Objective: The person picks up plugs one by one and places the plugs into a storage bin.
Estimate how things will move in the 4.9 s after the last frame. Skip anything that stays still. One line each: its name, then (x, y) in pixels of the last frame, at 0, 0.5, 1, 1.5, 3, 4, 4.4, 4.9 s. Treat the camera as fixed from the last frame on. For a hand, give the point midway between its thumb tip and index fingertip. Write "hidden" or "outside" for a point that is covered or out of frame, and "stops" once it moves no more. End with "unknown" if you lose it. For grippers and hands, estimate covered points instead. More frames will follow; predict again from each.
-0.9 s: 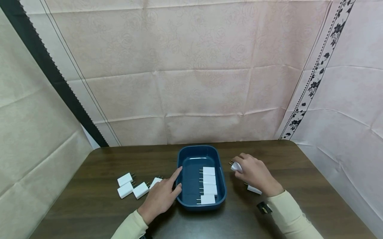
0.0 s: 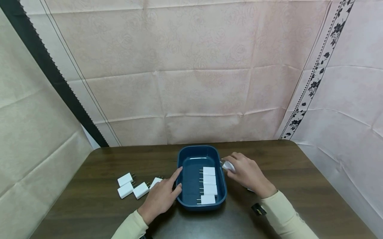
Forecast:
white plug adapter: (229, 167) (224, 167) (222, 166) (219, 166) (213, 166) (211, 165) stops
right hand: (224, 165) (218, 166) (217, 166) (215, 165) (208, 166) (207, 166) (207, 166) (206, 163)

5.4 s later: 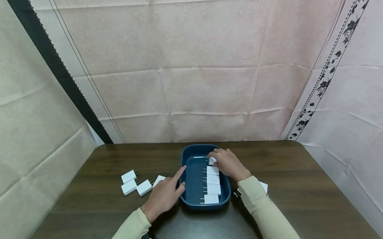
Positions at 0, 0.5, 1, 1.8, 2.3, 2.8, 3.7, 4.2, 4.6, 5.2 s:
right hand: (209, 162) (209, 162) (209, 163) (208, 163) (209, 163) (211, 163) (216, 161) (226, 164) (232, 167) (242, 183)

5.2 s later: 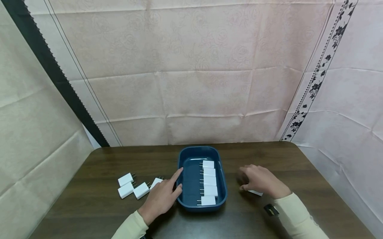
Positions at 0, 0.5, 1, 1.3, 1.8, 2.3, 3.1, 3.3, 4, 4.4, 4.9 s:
white plug adapter: (256, 192) (256, 192) (253, 187) (253, 186) (252, 186) (251, 184) (246, 179) (244, 178) (239, 171) (236, 169) (229, 165)
right hand: (239, 184) (243, 187) (246, 189) (247, 189) (248, 190) (247, 187) (241, 182) (239, 181) (234, 172) (230, 170) (223, 165)

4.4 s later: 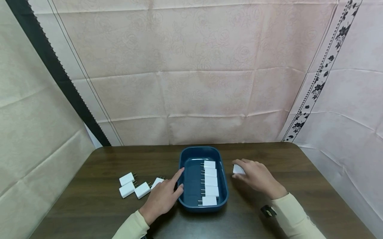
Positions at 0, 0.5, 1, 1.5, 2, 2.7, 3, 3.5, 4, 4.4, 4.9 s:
white plug adapter: (238, 170) (231, 166) (226, 163) (221, 161) (216, 161) (214, 162) (214, 160) (213, 158) (212, 156) stops
right hand: (231, 170) (224, 166) (220, 164) (215, 161) (211, 161) (209, 162) (209, 160) (211, 159) (211, 156) stops

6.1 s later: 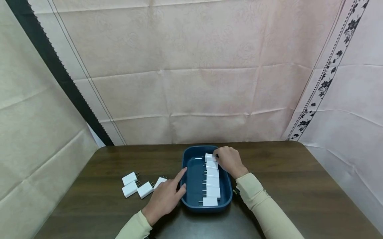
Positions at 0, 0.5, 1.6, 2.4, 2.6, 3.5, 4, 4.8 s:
white plug adapter: hidden hidden hidden (171, 195) (171, 195) (173, 194) (168, 185) (174, 181)
right hand: (214, 156) (212, 156) (212, 169) (211, 173) (211, 173) unknown

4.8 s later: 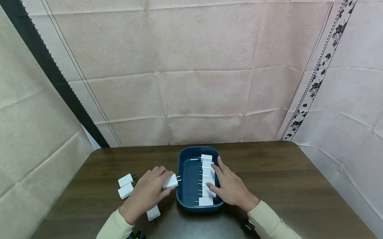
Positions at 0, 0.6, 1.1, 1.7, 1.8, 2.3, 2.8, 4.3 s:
white plug adapter: (171, 181) (183, 187) (188, 193) (190, 196) (190, 196) (191, 198) (192, 199) (194, 200)
left hand: (173, 182) (186, 187) (190, 192) (192, 197) (192, 198) (194, 198) stops

